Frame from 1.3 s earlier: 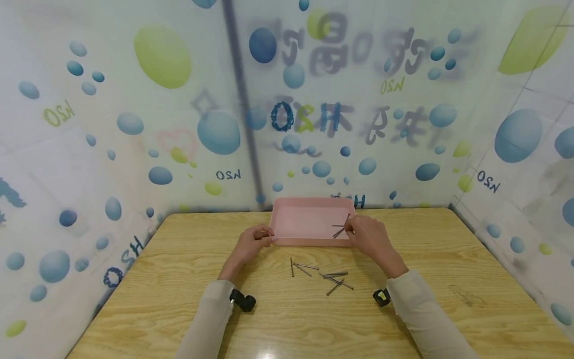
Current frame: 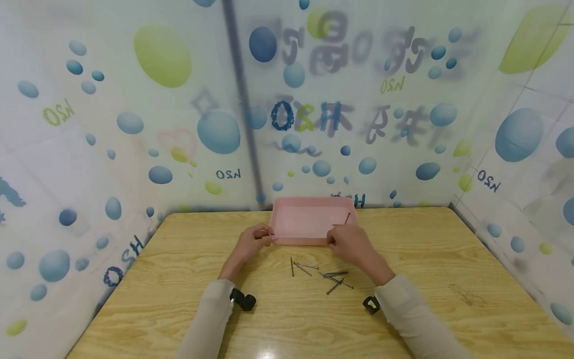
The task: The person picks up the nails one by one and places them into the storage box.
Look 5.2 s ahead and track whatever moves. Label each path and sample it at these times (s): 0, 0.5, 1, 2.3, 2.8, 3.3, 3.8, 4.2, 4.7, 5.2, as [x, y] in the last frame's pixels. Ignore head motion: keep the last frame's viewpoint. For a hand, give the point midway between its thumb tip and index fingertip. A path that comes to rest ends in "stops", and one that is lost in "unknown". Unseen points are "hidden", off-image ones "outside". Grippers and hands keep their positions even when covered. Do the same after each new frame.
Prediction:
thin steel nail: [309, 266] [309, 266] [308, 266] [309, 261] [315, 253] [320, 246] [326, 238] [332, 234] [336, 231] [339, 237]
right hand: [324, 244] [313, 260] [313, 266] [319, 261] [322, 252] [322, 248] [328, 243] [335, 238] [339, 235] [340, 233]

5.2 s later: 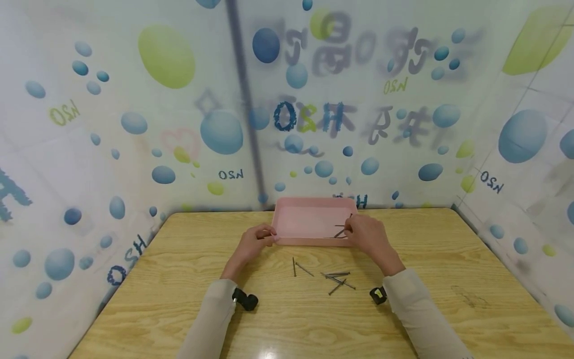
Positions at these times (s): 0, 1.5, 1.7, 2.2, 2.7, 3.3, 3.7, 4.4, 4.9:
thin steel nail: [304, 269] [304, 269] [304, 269] [303, 271] [304, 270] [303, 265] [305, 259] [310, 254] [312, 250]
right hand: [342, 233] [307, 270] [308, 270] [310, 269] [312, 265] [313, 261] [315, 260] [318, 255] [321, 253]

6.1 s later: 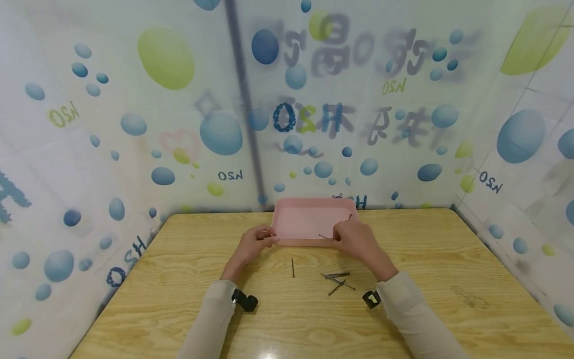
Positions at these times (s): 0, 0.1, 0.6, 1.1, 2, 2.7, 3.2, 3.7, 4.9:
thin steel nail: [292, 267] [292, 267] [292, 267] [292, 267] [292, 267] [293, 268] [298, 267] [303, 268] [304, 276]
right hand: [328, 243] [330, 242] [341, 236] [344, 234] [314, 250] [292, 272] [297, 276] [302, 272] [312, 270]

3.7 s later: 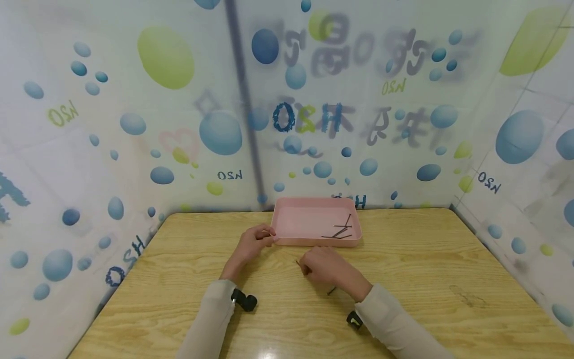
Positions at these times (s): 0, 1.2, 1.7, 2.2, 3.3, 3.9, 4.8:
thin steel nail: [302, 267] [303, 276] [303, 270] [305, 265] [335, 235] [345, 232] [349, 233]
right hand: [301, 272] [312, 270] [311, 267] [315, 264] [336, 241] [349, 235] [337, 246]

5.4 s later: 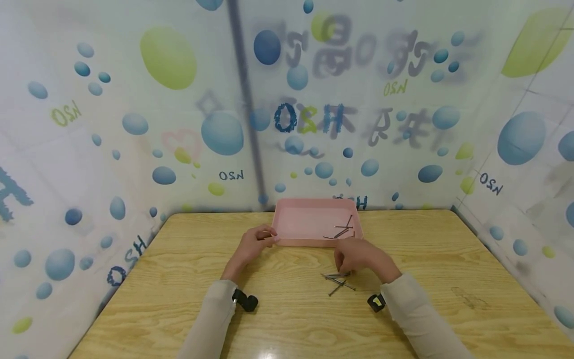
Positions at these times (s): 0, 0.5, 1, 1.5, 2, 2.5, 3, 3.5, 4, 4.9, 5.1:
thin steel nail: [338, 274] [337, 273] [338, 268] [338, 266] [338, 260] [339, 251] [340, 242] [341, 234] [343, 228] hidden hidden
right hand: [335, 273] [335, 274] [335, 270] [337, 266] [340, 259] [338, 252] [337, 245] [339, 238] [341, 233] [333, 256] [332, 265]

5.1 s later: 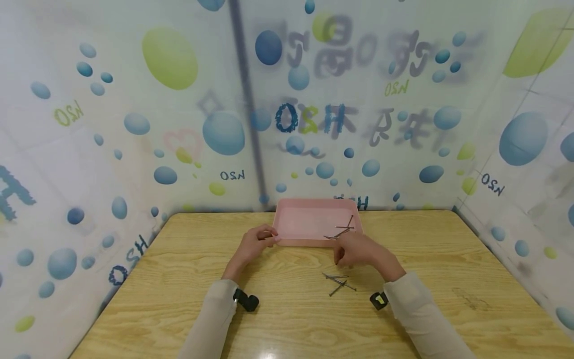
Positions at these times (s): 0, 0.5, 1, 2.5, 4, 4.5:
thin steel nail: [338, 276] [338, 276] [337, 276] [335, 263] [338, 240] [341, 233]
thin steel nail: [347, 285] [347, 285] [347, 285] [348, 280] [341, 257] [339, 254]
right hand: [333, 265] [333, 275] [336, 276] [335, 263] [336, 243] [340, 237]

